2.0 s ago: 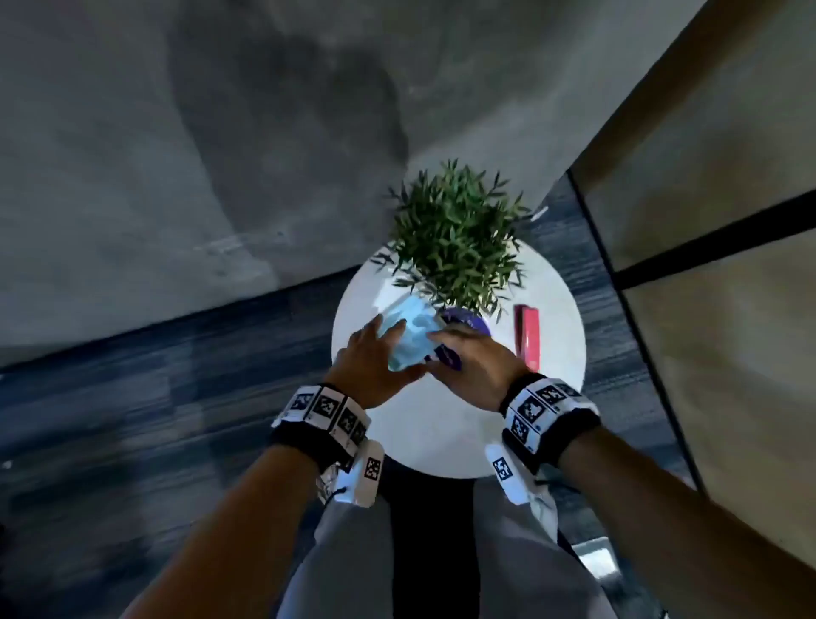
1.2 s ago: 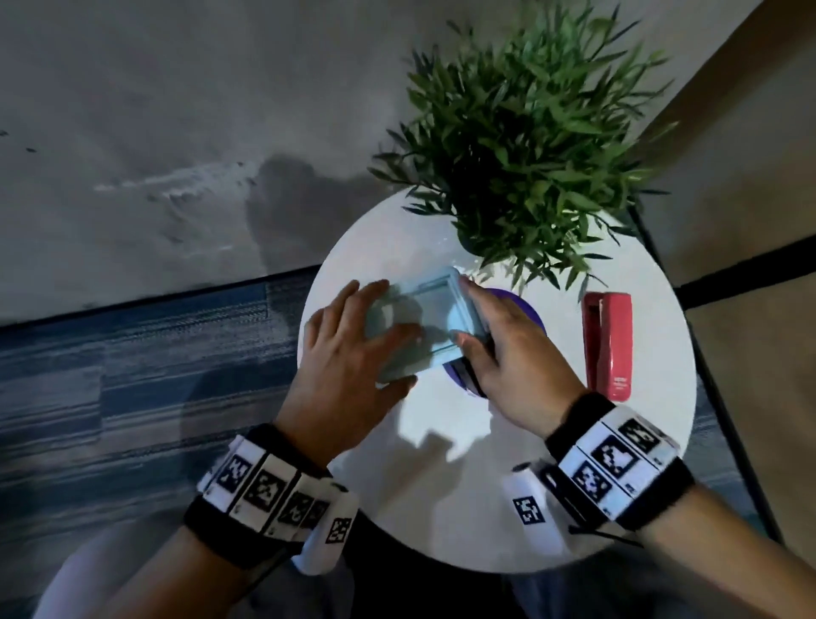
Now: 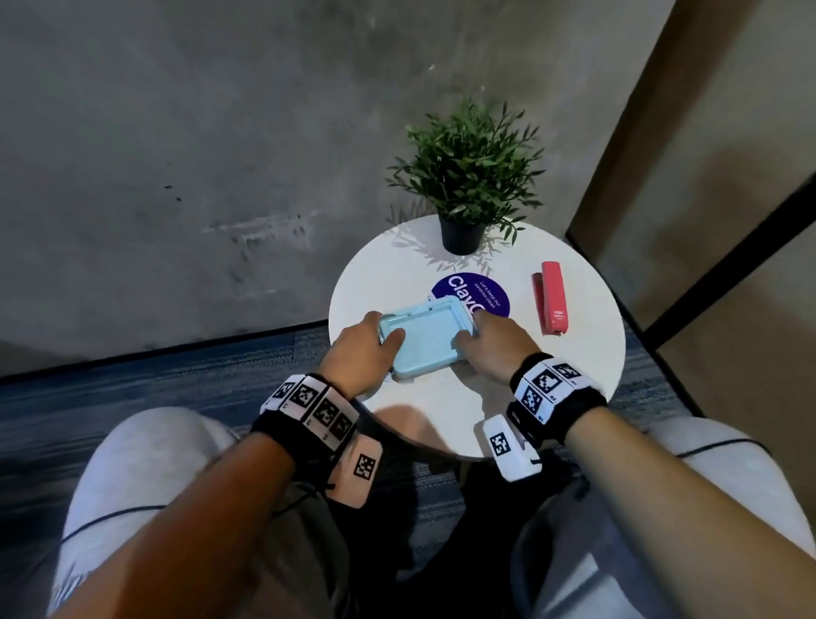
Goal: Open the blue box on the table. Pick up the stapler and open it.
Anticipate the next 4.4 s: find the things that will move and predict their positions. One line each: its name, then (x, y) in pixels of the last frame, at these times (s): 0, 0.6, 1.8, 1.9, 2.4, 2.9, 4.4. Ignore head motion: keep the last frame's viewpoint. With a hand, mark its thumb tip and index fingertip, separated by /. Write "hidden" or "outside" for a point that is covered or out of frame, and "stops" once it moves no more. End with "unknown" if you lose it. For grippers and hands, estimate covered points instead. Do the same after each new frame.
light blue box lid: (427, 336) (432, 324) (427, 323) (428, 323) (429, 325) (431, 324) (425, 271)
left hand: (398, 327)/(386, 326) (406, 313)/(396, 316) (391, 307)/(393, 291) (392, 307)/(392, 291) (416, 367)/(404, 290) (420, 363)/(403, 292) (420, 300)/(389, 253)
right hand: (460, 335)/(476, 341) (458, 314)/(469, 321) (484, 309)/(465, 307) (479, 313)/(466, 300) (473, 349)/(460, 286) (447, 363)/(460, 280) (475, 367)/(479, 292)

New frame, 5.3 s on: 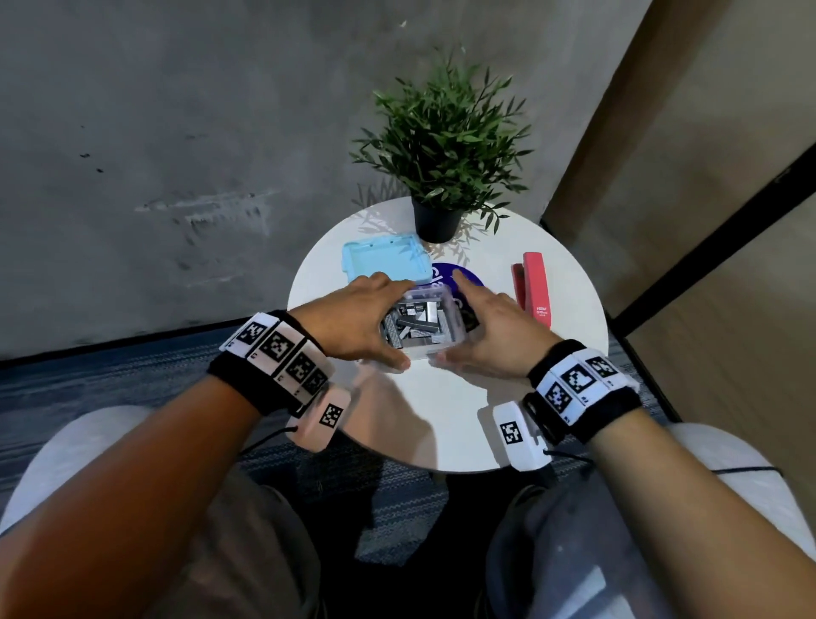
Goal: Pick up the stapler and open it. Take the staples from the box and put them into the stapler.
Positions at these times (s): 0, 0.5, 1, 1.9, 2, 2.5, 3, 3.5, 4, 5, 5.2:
red stapler: (533, 288) (524, 282) (468, 288) (503, 273) (495, 276) (456, 284) (482, 303) (491, 304) (522, 301) stops
left hand: (409, 365)/(412, 283) (422, 332)/(411, 281) (449, 269)/(454, 263) (434, 227)/(452, 224) (424, 224)/(439, 221) (387, 199)/(408, 192) (453, 272)/(443, 209) (462, 285)/(459, 224) (420, 274)/(428, 261) (414, 321)/(414, 318) (409, 316)/(410, 317)
right hand: (436, 355)/(455, 271) (517, 304)/(538, 298) (471, 305)/(474, 302) (540, 206)/(527, 225) (541, 224)/(527, 235) (486, 309)/(469, 302) (465, 277)/(468, 305) (468, 300)/(478, 240) (501, 290)/(512, 231) (500, 298)/(506, 245) (501, 301)/(506, 247)

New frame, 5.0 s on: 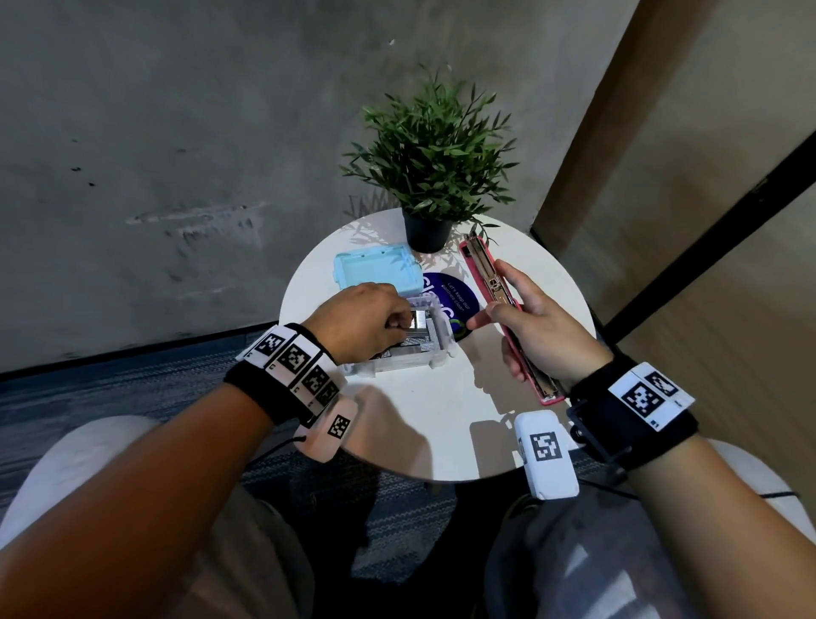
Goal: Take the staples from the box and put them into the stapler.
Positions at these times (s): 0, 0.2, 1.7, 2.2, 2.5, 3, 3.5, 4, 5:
red stapler: (506, 314) (508, 313) (497, 315) (496, 314) (493, 316) (485, 319) (476, 313) (488, 308) (488, 309)
silver strip of staples: hidden hidden hidden (416, 317) (419, 319) (428, 304) (417, 306) (415, 313) hidden
left hand: (406, 330)/(406, 328) (400, 325)/(402, 327) (412, 311)/(422, 303) (408, 309)/(418, 301) (421, 307)/(413, 300) (419, 289)/(422, 291) (427, 320)/(427, 311) (426, 318)/(426, 308) (415, 286)/(421, 287)
right hand: (490, 307)/(495, 254) (491, 309)/(495, 257) (482, 314)/(480, 257) (479, 313)/(477, 257) (475, 315)/(472, 259) (466, 313)/(465, 261) (458, 311)/(460, 255) (471, 306)/(474, 250) (471, 309)/(472, 253)

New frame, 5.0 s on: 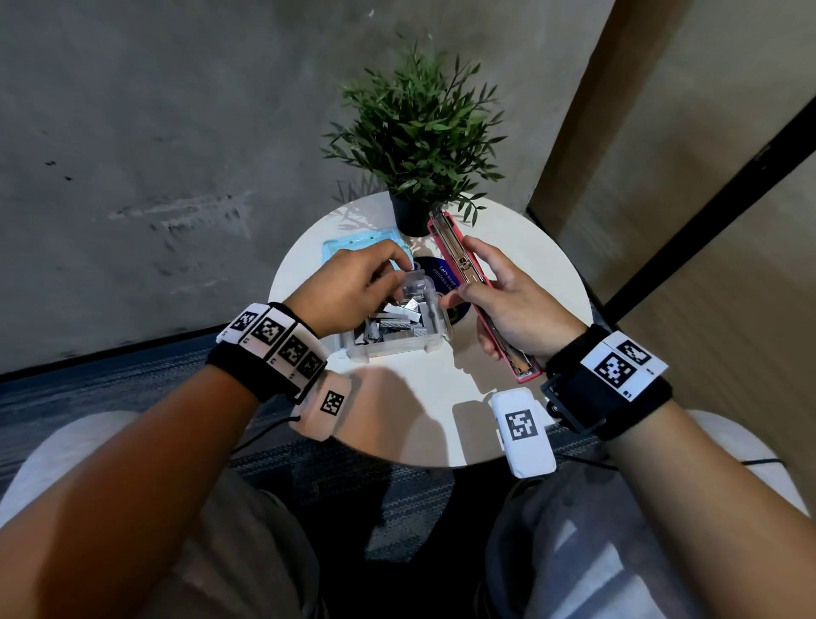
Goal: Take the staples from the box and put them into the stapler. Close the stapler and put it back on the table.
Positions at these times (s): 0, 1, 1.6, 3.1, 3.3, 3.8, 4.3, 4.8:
red stapler: (478, 292) (450, 322) stops
silver strip of staples: hidden (382, 252) (381, 251) (386, 258) (389, 260) (399, 272) (413, 272) (404, 274)
left hand: (402, 271)/(409, 271) (368, 232)/(384, 240) (367, 229)/(383, 237) (375, 235)/(387, 241) (376, 236)/(386, 237) (394, 252)/(396, 250) (407, 266)/(403, 260) (403, 284)/(412, 255)
right hand: (460, 292)/(460, 234) (435, 328)/(419, 271) (436, 328)/(419, 270) (430, 330)/(414, 272) (432, 331)/(415, 271) (430, 329)/(416, 270) (436, 321)/(419, 264) (439, 327)/(419, 268)

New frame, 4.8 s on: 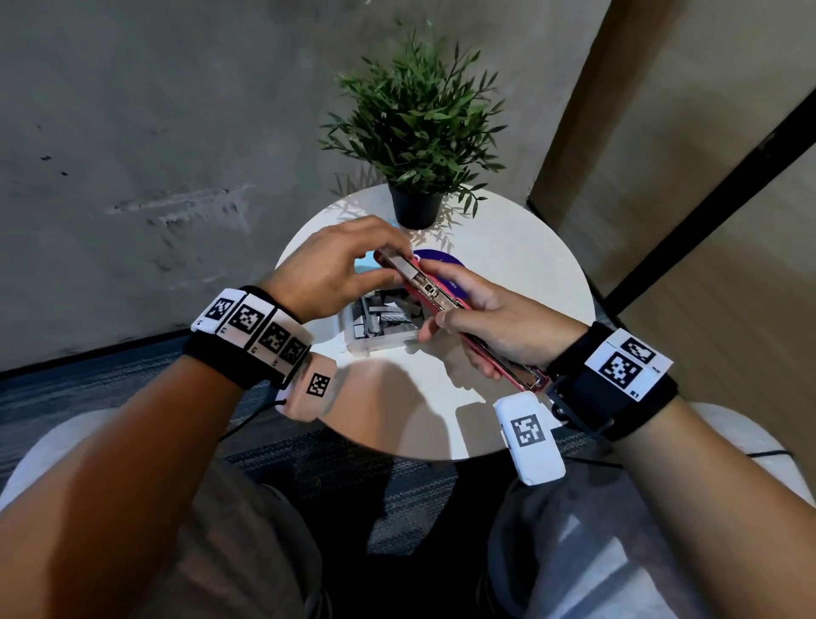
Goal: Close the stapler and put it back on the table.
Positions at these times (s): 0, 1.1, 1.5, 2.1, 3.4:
red stapler: (454, 313) (454, 248) (459, 237) (451, 254) (529, 269)
left hand: (404, 277)/(412, 248) (433, 267)/(435, 245) (424, 250)/(430, 221) (430, 265)/(440, 246) (444, 288)/(452, 281)
right hand: (440, 319)/(419, 261) (478, 246)/(475, 224) (436, 291)/(464, 210) (457, 286)/(461, 228) (511, 273)/(534, 263)

